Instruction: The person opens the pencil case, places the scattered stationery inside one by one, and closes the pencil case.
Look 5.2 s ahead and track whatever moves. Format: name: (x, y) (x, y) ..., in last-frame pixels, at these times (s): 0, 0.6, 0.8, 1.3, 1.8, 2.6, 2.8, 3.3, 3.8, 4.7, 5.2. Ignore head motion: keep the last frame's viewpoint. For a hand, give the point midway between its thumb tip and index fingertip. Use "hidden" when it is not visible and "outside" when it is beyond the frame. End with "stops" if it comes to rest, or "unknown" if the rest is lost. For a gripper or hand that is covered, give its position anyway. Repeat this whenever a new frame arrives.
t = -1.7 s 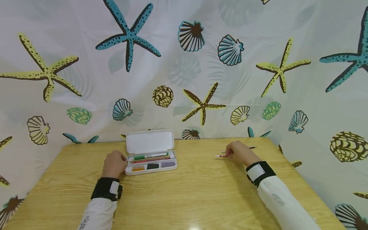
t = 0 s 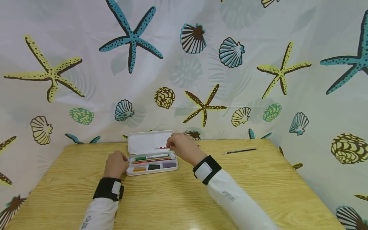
red pencil with eraser tip: (170, 147) (160, 152) (156, 153) (148, 157) (146, 159) (148, 161) (148, 161) (151, 160) stops
right hand: (171, 147) (157, 151) (153, 153) (146, 155) (144, 156) (148, 157) (149, 158) (151, 154) (166, 145) (208, 141) (226, 144)

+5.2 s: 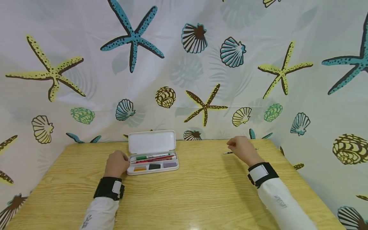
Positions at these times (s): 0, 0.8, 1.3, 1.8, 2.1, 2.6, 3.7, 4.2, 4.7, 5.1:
dark blue pencil with eraser tip: (240, 151) (238, 151) (238, 151) (238, 152) (237, 153) (236, 153) (210, 141) (194, 140) (175, 142) (162, 146)
right hand: (227, 144) (234, 147) (234, 148) (234, 151) (234, 151) (234, 150) (209, 140) (194, 139) (177, 141) (163, 145)

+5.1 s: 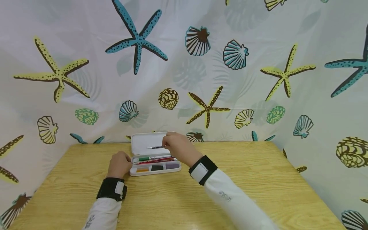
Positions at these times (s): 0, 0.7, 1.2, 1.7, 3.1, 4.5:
dark blue pencil with eraser tip: (164, 147) (150, 157) (150, 158) (150, 159) (154, 158) (154, 158)
right hand: (166, 146) (152, 154) (151, 155) (151, 156) (167, 133) (180, 132)

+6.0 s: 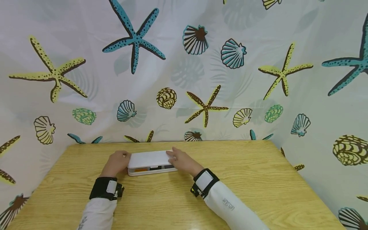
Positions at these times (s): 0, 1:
left hand: (134, 154) (145, 159)

